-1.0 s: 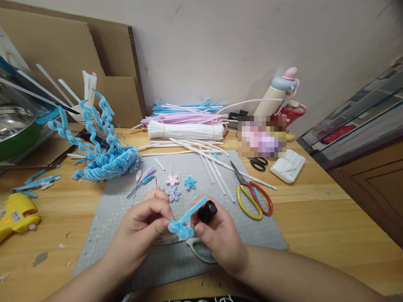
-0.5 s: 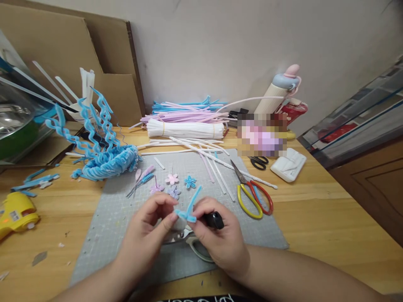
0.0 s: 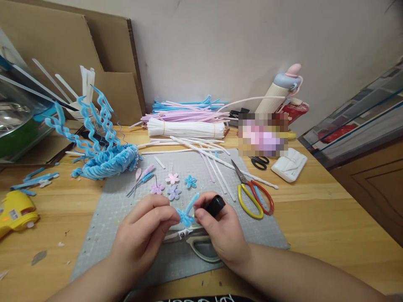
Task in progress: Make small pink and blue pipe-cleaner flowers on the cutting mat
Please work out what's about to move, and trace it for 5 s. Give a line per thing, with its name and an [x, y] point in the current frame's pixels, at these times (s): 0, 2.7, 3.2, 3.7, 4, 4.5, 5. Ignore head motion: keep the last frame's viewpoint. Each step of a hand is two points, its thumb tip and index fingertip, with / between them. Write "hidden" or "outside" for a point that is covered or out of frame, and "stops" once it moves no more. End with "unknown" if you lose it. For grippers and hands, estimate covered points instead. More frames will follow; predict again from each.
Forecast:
blue pipe-cleaner flower: [185, 219] hidden [183, 216] [180, 220] [181, 222] [181, 223] [180, 227]
black lighter: [215, 206] [202, 205] [198, 216] [200, 217] [200, 218] [199, 220] [198, 222]
right hand: [195, 210]/[196, 208] [201, 203]/[194, 207] [194, 221]/[197, 214] [191, 222]/[196, 214] [191, 222]/[196, 219] [189, 225]/[193, 222] [188, 227]/[193, 223]

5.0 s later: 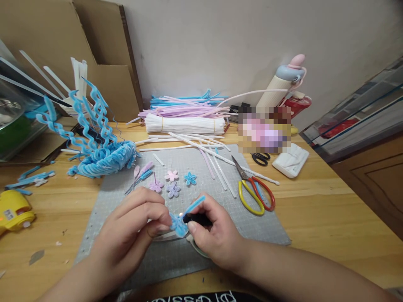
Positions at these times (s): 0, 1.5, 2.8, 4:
black lighter: [198, 220] [201, 216] [202, 208] [204, 208]
right hand: [188, 226]/[192, 222] [193, 222]/[197, 217] [199, 213]/[203, 209] [199, 214]/[203, 210]

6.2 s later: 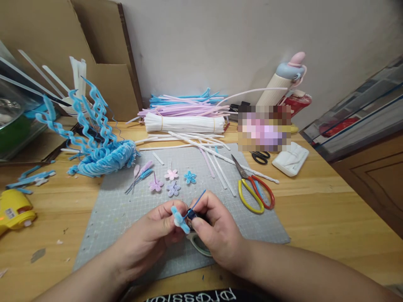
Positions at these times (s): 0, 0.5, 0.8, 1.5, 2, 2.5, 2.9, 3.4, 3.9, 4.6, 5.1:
blue pipe-cleaner flower: [180, 220] [172, 213] [172, 213] [183, 221] [182, 220] [180, 218] [181, 216] [180, 216] [177, 214] hidden hidden
black lighter: [196, 216] [196, 213] [202, 217] [203, 225] [203, 219] [205, 213] [208, 208] [209, 206] [208, 205] [238, 188] [240, 185]
left hand: [181, 217]/[182, 218] [175, 212]/[180, 211] [175, 214]/[178, 216] [186, 219]/[188, 223] [183, 219]/[187, 220] [181, 217]/[185, 223] [180, 218]/[185, 221] [180, 217]/[185, 221] [177, 214]/[181, 217] [194, 159]/[193, 162] [194, 161]/[193, 166]
right hand: [190, 222]/[195, 216] [189, 227]/[195, 214] [204, 195]/[192, 219] [194, 206]/[198, 235] [196, 202]/[201, 231] [198, 196]/[203, 224] [202, 191]/[206, 218] [203, 189]/[207, 215] [206, 182]/[206, 214] [244, 169]/[226, 187] [245, 168]/[228, 184]

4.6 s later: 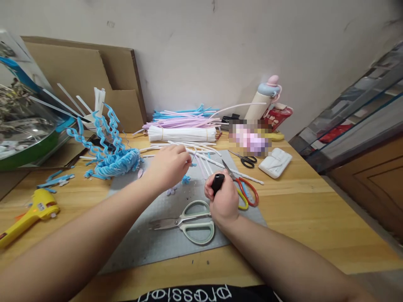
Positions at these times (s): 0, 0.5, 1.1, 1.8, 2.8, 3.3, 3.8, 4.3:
black lighter: [217, 183] [219, 181] [228, 154] [224, 157] stops
lavender pipe-cleaner flower: [171, 190] [171, 190] [171, 190] [170, 189] [176, 200] [179, 199] [177, 204] [177, 197]
left hand: [187, 162]/[186, 165] [188, 164]/[188, 169] [164, 192]/[166, 196] [163, 190]/[166, 187] [168, 200]/[168, 202] [163, 204]/[166, 205] [172, 204]/[172, 207] [166, 203]/[168, 204]
right hand: [225, 169]/[211, 184] [226, 168]/[212, 182] [228, 157]/[226, 152] [199, 165]/[196, 165] [172, 200]/[171, 196] [171, 204]/[174, 200] [182, 203]/[170, 198] [170, 203]/[174, 199]

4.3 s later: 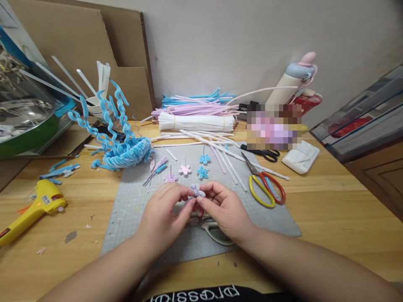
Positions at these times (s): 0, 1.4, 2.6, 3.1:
lavender pipe-cleaner flower: [197, 192] [202, 194] [201, 191] [191, 177]
left hand: [189, 199]/[193, 200] [193, 200]/[196, 204] [192, 200]/[196, 203] [178, 181]/[181, 182]
right hand: [195, 199]/[197, 195] [201, 201]/[199, 188] [206, 197]/[199, 201] [206, 194]/[203, 181]

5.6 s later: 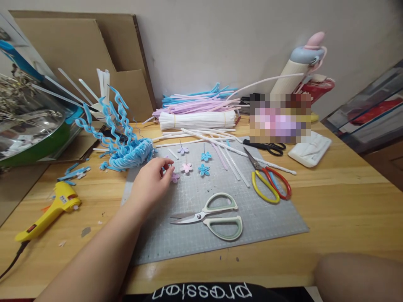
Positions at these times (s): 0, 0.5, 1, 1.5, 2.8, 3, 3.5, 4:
pinkish-purple pipe-cleaner flower: [174, 177] [182, 178] [188, 187] [197, 197] [201, 194] [202, 201] [205, 204] [206, 201]
left hand: [173, 169]/[173, 166] [180, 174]/[179, 172] [181, 180]/[180, 176] [191, 187]/[191, 187] [185, 195]/[190, 198] [188, 197]/[191, 200] [193, 201]/[194, 205] [191, 199]/[191, 199]

